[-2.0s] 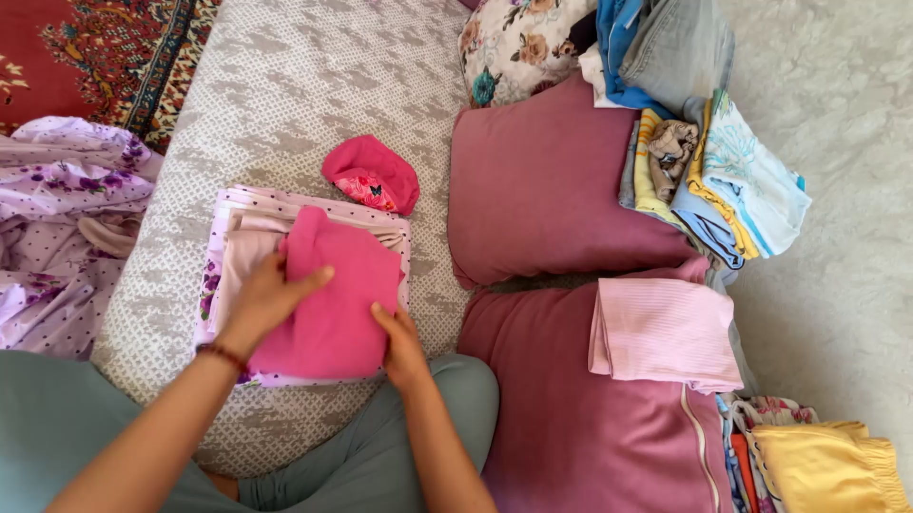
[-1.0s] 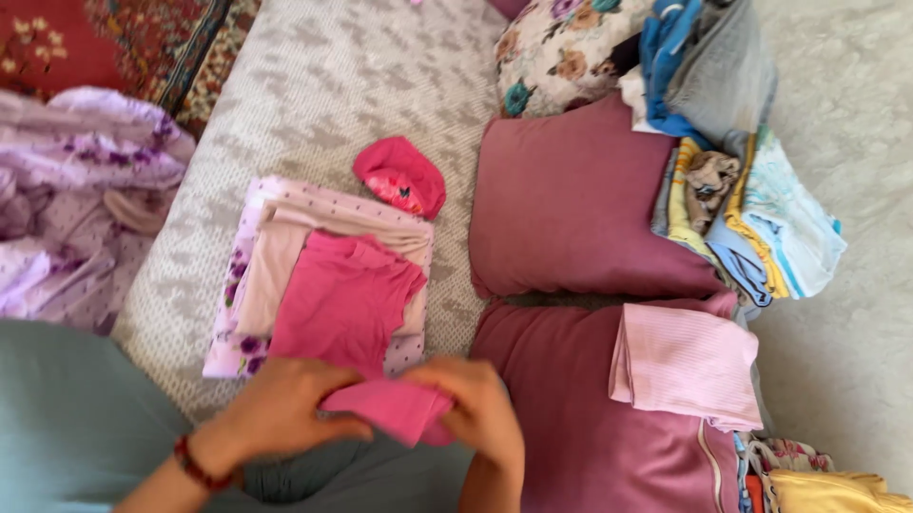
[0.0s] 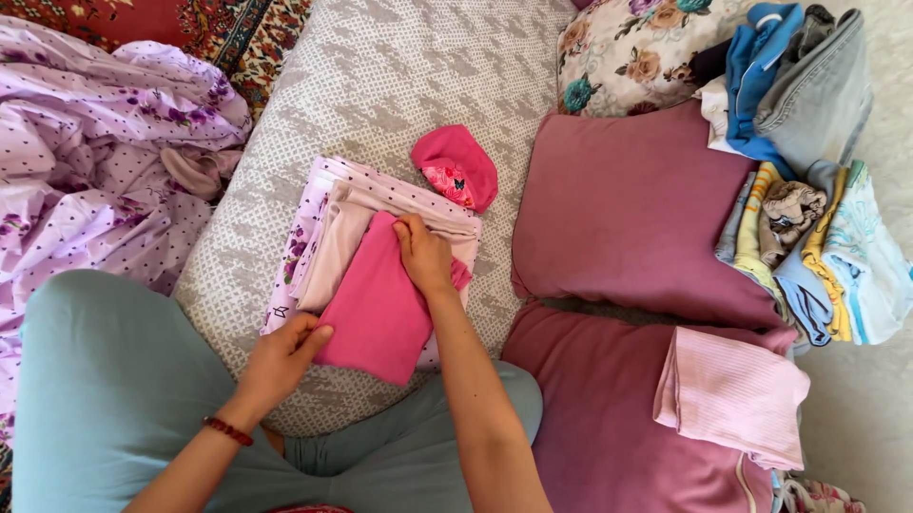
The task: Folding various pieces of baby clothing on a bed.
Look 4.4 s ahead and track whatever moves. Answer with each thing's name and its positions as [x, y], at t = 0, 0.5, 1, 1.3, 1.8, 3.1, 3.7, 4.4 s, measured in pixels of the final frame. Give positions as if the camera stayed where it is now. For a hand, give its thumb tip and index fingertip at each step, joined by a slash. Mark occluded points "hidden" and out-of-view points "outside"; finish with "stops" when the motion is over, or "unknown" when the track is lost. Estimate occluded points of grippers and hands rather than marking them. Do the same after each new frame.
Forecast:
bright pink baby T-shirt: [459, 274] [459, 274] [459, 274] [459, 274] [459, 274] [429, 469] [464, 416] [669, 303]
left hand: [329, 334]/[323, 337] [342, 322]/[330, 310] [330, 321]/[320, 327] [327, 323]/[311, 334] [332, 328]/[313, 337] [391, 461]/[384, 427] [452, 381]/[450, 373] [730, 299]/[735, 270]
right hand: [396, 225]/[403, 221] [421, 222]/[427, 218] [385, 224]/[399, 222] [380, 273]/[382, 257] [360, 291]/[384, 236] [500, 462]/[493, 427] [526, 452]/[527, 447] [848, 393]/[879, 392]

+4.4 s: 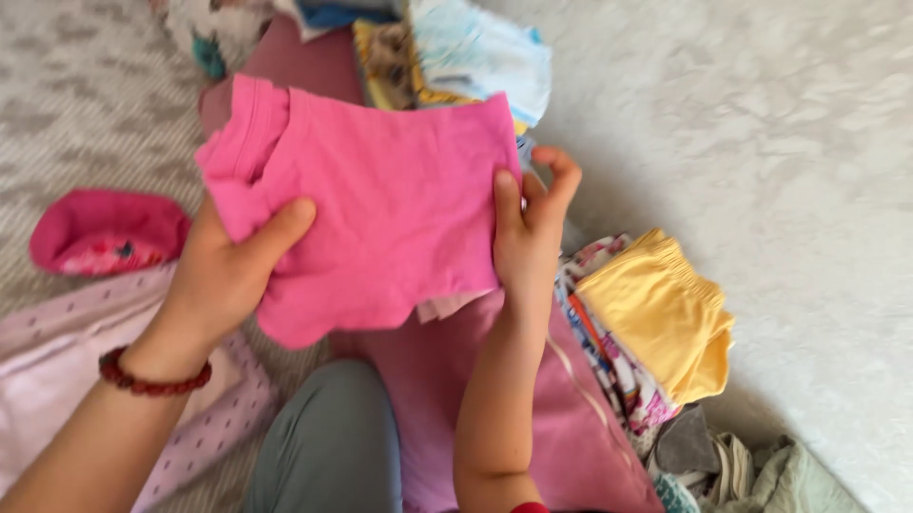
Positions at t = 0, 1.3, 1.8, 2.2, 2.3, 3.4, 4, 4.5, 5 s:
bright pink baby T-shirt: [371, 207] [430, 79] [427, 74] [444, 58] [443, 63] [525, 65] [649, 300] [652, 305] [668, 295]
left hand: [306, 207]/[304, 166] [422, 55]/[421, 55] [443, 79]/[418, 20] [440, 38]/outside [432, 36]/outside [447, 73]/[552, 138] [643, 258]/[647, 232] [628, 252]/[629, 246] [618, 243]/[633, 193]
right hand: [506, 175]/[525, 152] [427, 50]/[420, 33] [446, 45]/[475, 40] [509, 52]/[520, 54] [516, 34]/[523, 33] outside/[677, 17] [689, 351]/[710, 335] [695, 372]/[723, 342] [713, 351]/[735, 331]

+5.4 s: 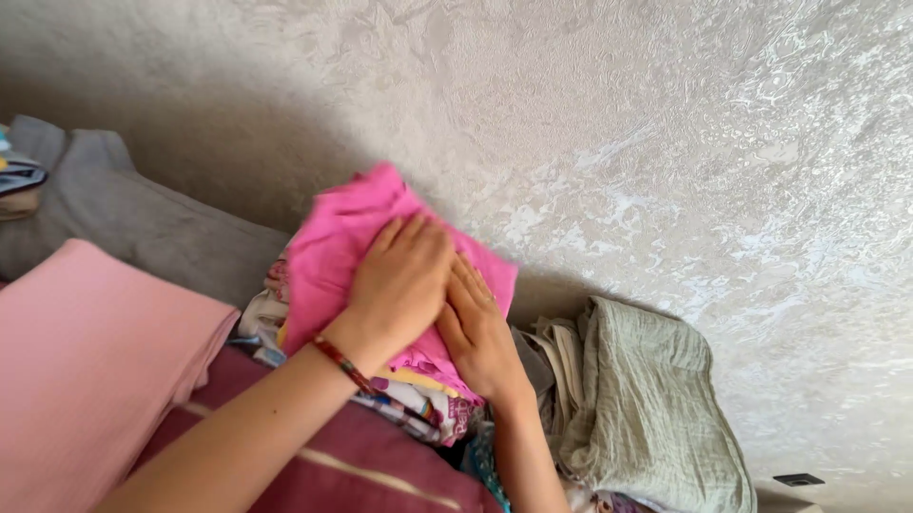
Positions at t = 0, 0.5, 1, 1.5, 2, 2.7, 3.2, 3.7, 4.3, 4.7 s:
bright pink baby T-shirt: [392, 278] [389, 280] [383, 303] [303, 365] stops
left hand: [436, 263]/[440, 236] [420, 268]/[360, 183] [368, 311]/[289, 247] outside outside outside outside outside outside outside
right hand: [438, 305]/[437, 261] [427, 300]/[457, 241] [426, 309]/[453, 259] [329, 382]/[305, 307] outside outside outside outside outside outside

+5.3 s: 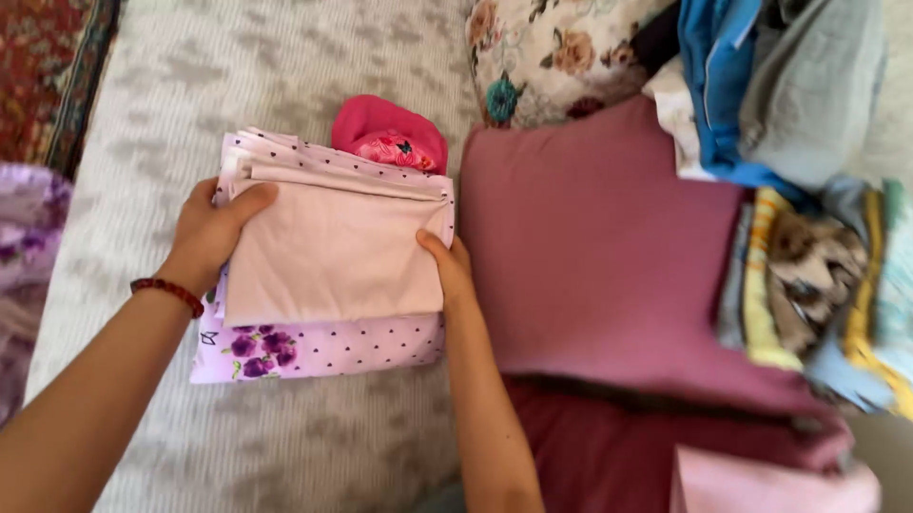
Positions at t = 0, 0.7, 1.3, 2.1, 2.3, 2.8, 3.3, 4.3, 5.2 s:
stack of folded pale pink and lilac floral cloths: [331, 256] [375, 143] [363, 146] stops
pink baby cap with butterfly print: [388, 137] [455, 82] [427, 49] stops
palm-print baby shirt folded with a yellow printed garment: [893, 285] [893, 285] [893, 285] [893, 285] [893, 285] [889, 261] outside [331, 404] [312, 399]
light blue baby pants: [849, 373] [849, 373] [849, 373] [849, 373] [849, 373] [845, 346] [875, 327] [190, 506] [237, 394]
beige baby trousers: [813, 278] [813, 278] [813, 278] [813, 278] [813, 278] [769, 210] [799, 193] outside [287, 490]
yellow baby T-shirt with lettering: [762, 292] [762, 292] [762, 292] [762, 292] [762, 292] [721, 235] [761, 223] outside [222, 461]
left hand: [270, 188]/[241, 182] [321, 75]/[303, 76] [280, 283]/[261, 259] [312, 439]/[300, 395] [305, 452]/[290, 403] [319, 482]/[293, 434] [342, 476]/[318, 420] [177, 436]/[274, 391] [229, 470]/[247, 432]
right hand: [421, 237]/[423, 228] [453, 154]/[471, 152] [393, 321]/[430, 298] [333, 406]/[356, 364] [608, 340]/[600, 319] [877, 266]/[784, 217] [878, 237]/[835, 200] [418, 451]/[404, 418] [367, 439]/[363, 411]

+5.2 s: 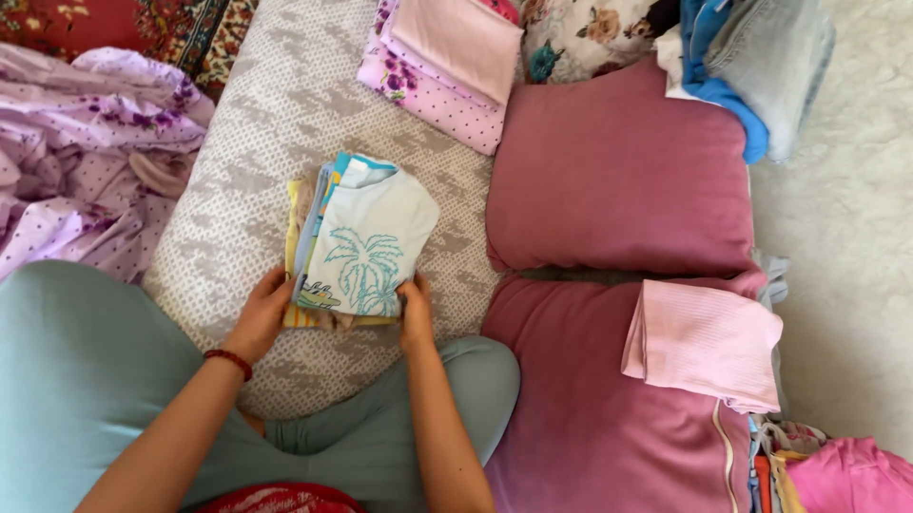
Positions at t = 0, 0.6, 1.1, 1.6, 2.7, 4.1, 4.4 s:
palm-print baby shirt folded with a yellow printed garment: [367, 238] [360, 213] [497, 214] [451, 201] [444, 219] stops
light blue baby pants: [310, 228] [303, 259] [342, 239] [342, 239] [349, 207] [350, 241] [354, 241]
beige baby trousers: [328, 316] [294, 202] [294, 202] [294, 202] [294, 202] [330, 325] [333, 323]
yellow baby T-shirt with lettering: [295, 264] [259, 220] stops
left hand: [295, 278]/[306, 267] [290, 306]/[289, 296] [368, 331]/[376, 270] [362, 311]/[375, 264] [342, 240]/[340, 236] [337, 263]/[323, 249] [321, 249]/[307, 247]
right hand: [397, 289]/[393, 276] [354, 280]/[357, 261] [545, 198]/[532, 193] [449, 257]/[445, 238] [385, 295]/[389, 282] [382, 230]/[399, 215] [376, 236]/[411, 219]

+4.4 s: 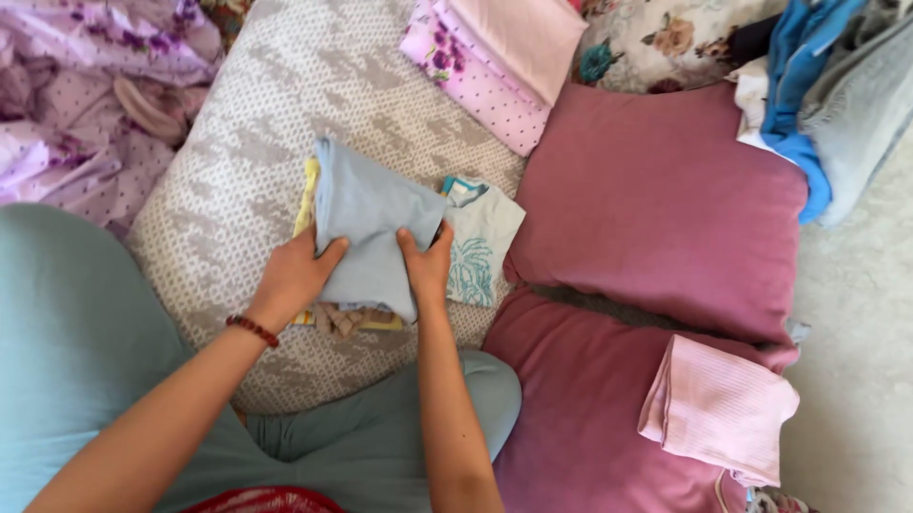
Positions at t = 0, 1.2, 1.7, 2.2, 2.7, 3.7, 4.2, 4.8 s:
light blue baby pants: [375, 231] [503, 247] [360, 324] [308, 193] [181, 326] [375, 225] stops
beige baby trousers: [342, 319] [450, 249] [431, 307] [212, 241] [229, 237] [282, 253] stops
yellow baby T-shirt with lettering: [305, 207] [305, 207] [305, 207] [369, 260] [377, 272] [550, 381] [549, 246] [553, 225]
left hand: [344, 241]/[326, 232] [450, 322]/[432, 276] [375, 296]/[344, 251] [182, 232]/[181, 214] [203, 236]/[202, 208] [401, 296]/[424, 302] [462, 250]/[462, 240] [462, 221]/[457, 189]
right hand: [400, 230]/[438, 216] [429, 262]/[430, 235] [375, 277]/[380, 255] [396, 264]/[418, 247] [404, 262]/[399, 252] [477, 343]/[479, 298] [499, 272]/[507, 254] [500, 241]/[510, 232]

